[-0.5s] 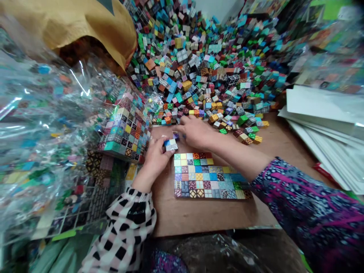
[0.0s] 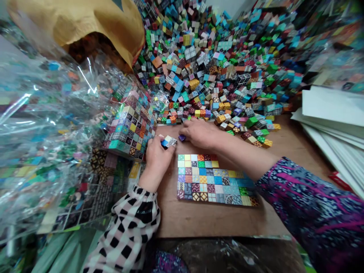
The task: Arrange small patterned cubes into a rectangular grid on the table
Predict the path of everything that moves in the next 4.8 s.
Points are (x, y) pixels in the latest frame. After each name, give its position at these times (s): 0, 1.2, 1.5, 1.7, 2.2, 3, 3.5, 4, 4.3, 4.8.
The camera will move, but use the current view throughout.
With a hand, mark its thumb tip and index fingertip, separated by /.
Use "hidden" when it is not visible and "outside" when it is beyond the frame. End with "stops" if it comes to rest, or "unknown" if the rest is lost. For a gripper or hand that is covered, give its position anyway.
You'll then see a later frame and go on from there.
rectangular grid of patterned cubes: (213, 182) (213, 182) (213, 182) (213, 182) (213, 182) (213, 182) (213, 182) (210, 178) (216, 186) (220, 185)
small blue and white cube cluster: (169, 142) (175, 137) (176, 138) (180, 140) (181, 141) (232, 154) (233, 161) (234, 163) (235, 164) (237, 167)
left hand: (172, 145)/(165, 140) (181, 142)/(168, 136) (177, 143)/(169, 136) (176, 145)/(173, 135) (175, 144)/(174, 130) (192, 153)/(193, 143) (202, 165)/(204, 154) (211, 178)/(207, 155) (220, 187)/(215, 162) (199, 170)/(194, 153)

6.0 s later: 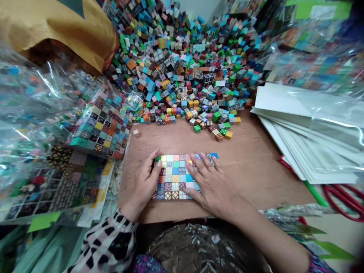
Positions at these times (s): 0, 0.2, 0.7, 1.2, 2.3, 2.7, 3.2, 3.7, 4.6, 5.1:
left hand: (160, 162)/(159, 150) (159, 162)/(158, 150) (160, 163)/(160, 151) (155, 163)/(156, 152) (152, 163)/(156, 152) (150, 160)/(154, 152) (151, 159)/(154, 151) (153, 160)/(156, 152) (186, 200)/(186, 161) (186, 202)/(185, 163)
right hand: (184, 189)/(185, 164) (184, 191)/(185, 165) (242, 178)/(239, 159) (242, 173)/(245, 160) (236, 171)/(234, 162) (239, 172)/(235, 163) (241, 173)/(236, 165) (238, 173)/(230, 165) (199, 199)/(194, 163) (214, 186)/(209, 162)

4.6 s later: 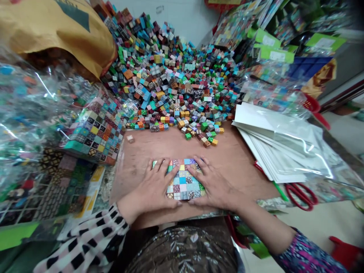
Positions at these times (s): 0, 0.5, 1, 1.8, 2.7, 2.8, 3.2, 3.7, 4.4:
left hand: (179, 204)/(179, 167) (179, 205)/(178, 168) (163, 178)/(162, 162) (160, 175)/(160, 160) (160, 175)/(157, 158) (162, 177)/(159, 158) (164, 175)/(160, 158) (198, 148)/(201, 140) (200, 143)/(203, 139)
right hand: (191, 203)/(186, 168) (204, 188)/(200, 166) (222, 196)/(211, 194) (216, 178)/(207, 176) (193, 175)/(195, 155) (188, 181)/(190, 158) (200, 162)/(196, 147) (210, 146)/(204, 133) (203, 149)/(205, 138)

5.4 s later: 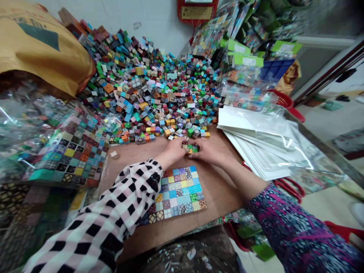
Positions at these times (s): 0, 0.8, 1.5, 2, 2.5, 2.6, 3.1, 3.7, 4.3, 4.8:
strip of brown, green and grey cubes: (191, 149) (182, 152) (179, 152) (177, 154) (174, 152) (174, 152) (170, 154) stops
dark red patterned cubes: hidden (191, 146) (183, 144) (189, 148) (185, 146) (184, 146) (185, 151) (182, 153) (179, 156) hidden
left hand: (186, 150)/(189, 143) (187, 159)/(181, 147) (179, 158)/(180, 142) (179, 159)/(178, 144) (176, 160)/(176, 149) (175, 160)/(176, 149) (167, 160)/(171, 148) (164, 163)/(169, 155) (169, 166)/(168, 151) (173, 165)/(169, 149)
right hand: (190, 154)/(186, 144) (192, 150)/(184, 148) (185, 149)/(178, 146) (189, 151)/(185, 148) unknown

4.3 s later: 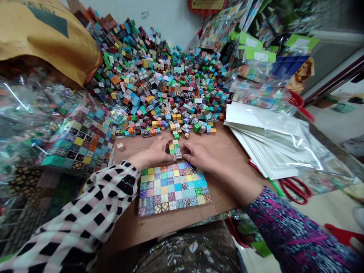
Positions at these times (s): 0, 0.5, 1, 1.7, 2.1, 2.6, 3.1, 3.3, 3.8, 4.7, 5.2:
strip of brown, green and grey cubes: (175, 149) (175, 149) (170, 146) (170, 150) (169, 150) (164, 150) (163, 150) (163, 150) (161, 149) stops
green cube cluster: hidden hidden (197, 127) (197, 127) (197, 127) (196, 126) (201, 127) (200, 128) (197, 128) (200, 150) (177, 146)
left hand: (174, 160)/(173, 145) (178, 159)/(174, 143) (175, 154)/(166, 139) (171, 155)/(172, 145) (170, 155)/(170, 147) (168, 155)/(164, 147) (167, 155)/(164, 145) (166, 154)/(164, 143) (164, 151)/(162, 143) (155, 144)/(157, 145) (151, 141)/(157, 145)
right hand: (184, 154)/(179, 153) (221, 164)/(220, 157) (233, 177)/(231, 170) (236, 161)/(238, 154) (208, 136)/(208, 128) (197, 130)/(196, 126) (200, 131)/(200, 125) (199, 133)/(200, 125) (196, 132)/(197, 129) (198, 154)/(193, 147) (178, 154)/(173, 145)

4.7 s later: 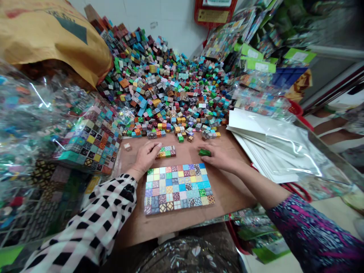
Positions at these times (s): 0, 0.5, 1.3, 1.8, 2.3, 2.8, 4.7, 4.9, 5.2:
green cube cluster: (205, 152) (182, 148) (175, 150) stops
grey patterned cube cluster: (207, 136) (207, 136) (207, 136) (207, 135) (208, 135) (181, 149) stops
left hand: (161, 145)/(163, 146) (158, 142)/(163, 146) (157, 141)/(163, 145) (157, 142)/(163, 146) (158, 141)/(162, 146) (157, 141)/(163, 146) (157, 140)/(161, 145) (157, 140)/(161, 145) (154, 139)/(160, 144)
right hand: (203, 156)/(198, 149) (183, 156)/(178, 146) (170, 157)/(169, 149) (207, 141)/(203, 130) (204, 139)/(206, 132) (177, 157)/(174, 146) unknown

